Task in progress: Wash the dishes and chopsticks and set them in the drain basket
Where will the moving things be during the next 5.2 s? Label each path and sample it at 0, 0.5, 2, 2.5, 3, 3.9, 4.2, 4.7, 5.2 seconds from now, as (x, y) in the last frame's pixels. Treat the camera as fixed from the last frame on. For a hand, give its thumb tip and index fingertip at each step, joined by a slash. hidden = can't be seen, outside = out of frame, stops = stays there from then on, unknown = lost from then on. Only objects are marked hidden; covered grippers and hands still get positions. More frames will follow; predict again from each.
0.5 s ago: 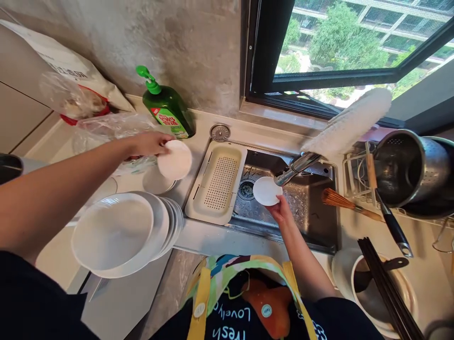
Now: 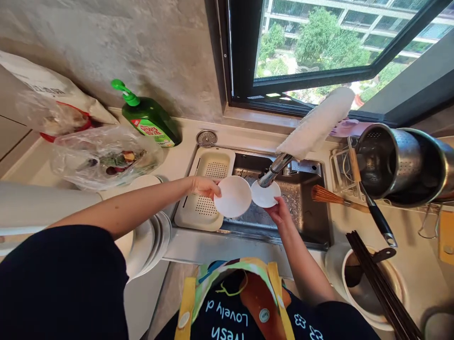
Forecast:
small white bowl: (265, 194) (266, 193) (237, 214) (203, 199) (209, 203) stops
small white bowl: (233, 196) (234, 195) hidden hidden (253, 197) (262, 199) (261, 199) (259, 199) (251, 197)
right hand: (273, 197)/(272, 190) (275, 196)/(274, 189) (241, 215)/(242, 200) (199, 204)/(197, 201) (244, 205)/(246, 209) (266, 195)/(263, 193) (264, 196)/(261, 194) (263, 196)/(260, 195) (258, 189)/(256, 190)

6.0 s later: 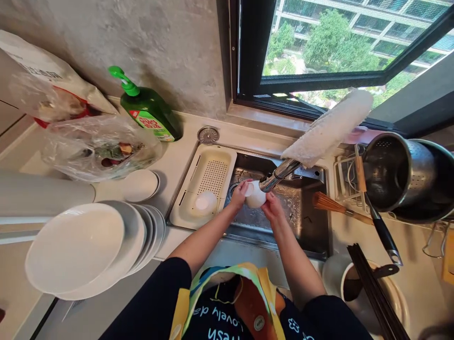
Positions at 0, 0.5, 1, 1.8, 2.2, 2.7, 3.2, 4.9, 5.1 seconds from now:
small white bowl: (139, 185) (139, 185) (139, 185) (139, 185) (139, 185) (139, 185) (139, 185) (138, 172) (174, 165)
left hand: (250, 183)/(253, 181) (247, 182)/(248, 180) (249, 181)/(258, 188) (249, 200)/(250, 185) (255, 201)/(253, 193) (242, 190)/(245, 193) (247, 191)/(247, 188) (158, 180)/(157, 174) (180, 183)/(180, 175)
right hand: (264, 190)/(265, 189) (255, 195)/(258, 191) (268, 190)/(264, 192) (265, 195)/(265, 193) (269, 200)/(269, 195) stops

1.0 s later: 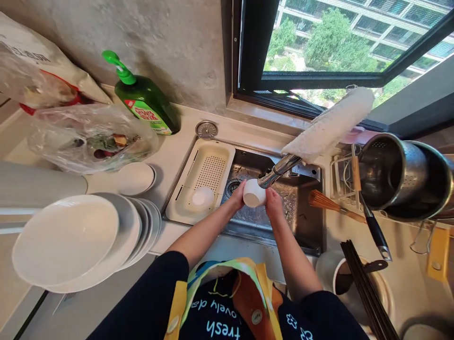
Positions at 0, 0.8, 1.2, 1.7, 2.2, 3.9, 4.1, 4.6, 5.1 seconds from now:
small white bowl: (254, 193) (250, 193) (256, 194) (255, 192) (252, 190) (255, 190) (255, 190) (263, 189) (266, 191)
small white bowl: (135, 178) (135, 178) (135, 178) (135, 178) (135, 178) (133, 164) (171, 159) (225, 204) (236, 218)
left hand: (247, 178)/(256, 184) (246, 196)/(248, 181) (253, 198)/(251, 189) (240, 186)/(242, 189) (245, 187)/(245, 184) (154, 173)/(153, 167) (177, 177)/(177, 169) (221, 211)/(220, 208) (228, 204)/(235, 211)
right hand: (266, 187)/(261, 189) (263, 191)/(262, 189) (267, 196)/(266, 191) (266, 197)/(266, 189) (263, 195)/(263, 186) (264, 195)/(263, 183) (265, 195)/(264, 185) (273, 196)/(273, 188) (276, 198)/(277, 189)

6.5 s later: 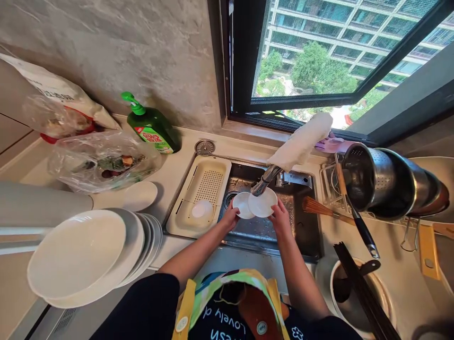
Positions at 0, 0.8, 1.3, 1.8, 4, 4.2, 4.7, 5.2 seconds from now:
small white bowl: (263, 202) (258, 222) (197, 212) (202, 211) stops
right hand: (272, 206)/(274, 197) (261, 225)/(268, 219) (191, 218)/(189, 217) (240, 215)/(242, 217) unknown

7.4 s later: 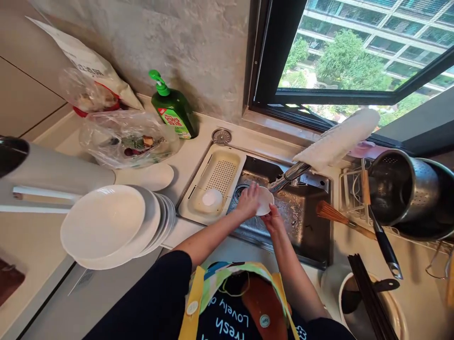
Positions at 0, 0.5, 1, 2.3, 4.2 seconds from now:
small white bowl: (262, 200) (266, 201) (265, 195) (261, 197) (260, 223)
small white bowl: (156, 177) (156, 177) (156, 177) (160, 176) (257, 195)
left hand: (259, 202)/(258, 189) (255, 210)/(259, 207) (220, 188)/(219, 182) (184, 172)/(181, 166) (251, 201)/(251, 193)
right hand: (268, 203)/(267, 200) (273, 203)/(271, 200) (274, 201)/(274, 197) (268, 203)/(269, 198) (269, 223)/(272, 210)

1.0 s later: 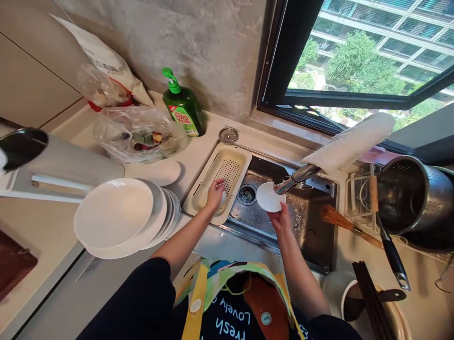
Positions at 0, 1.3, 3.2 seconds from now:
small white bowl: (270, 196) (265, 198) (265, 224)
small white bowl: (164, 172) (169, 172) (262, 196)
left hand: (225, 187)/(225, 181) (191, 169)/(189, 163) (255, 202)/(256, 194)
right hand: (279, 203)/(279, 199) (273, 204)/(274, 199) (274, 225)/(278, 212)

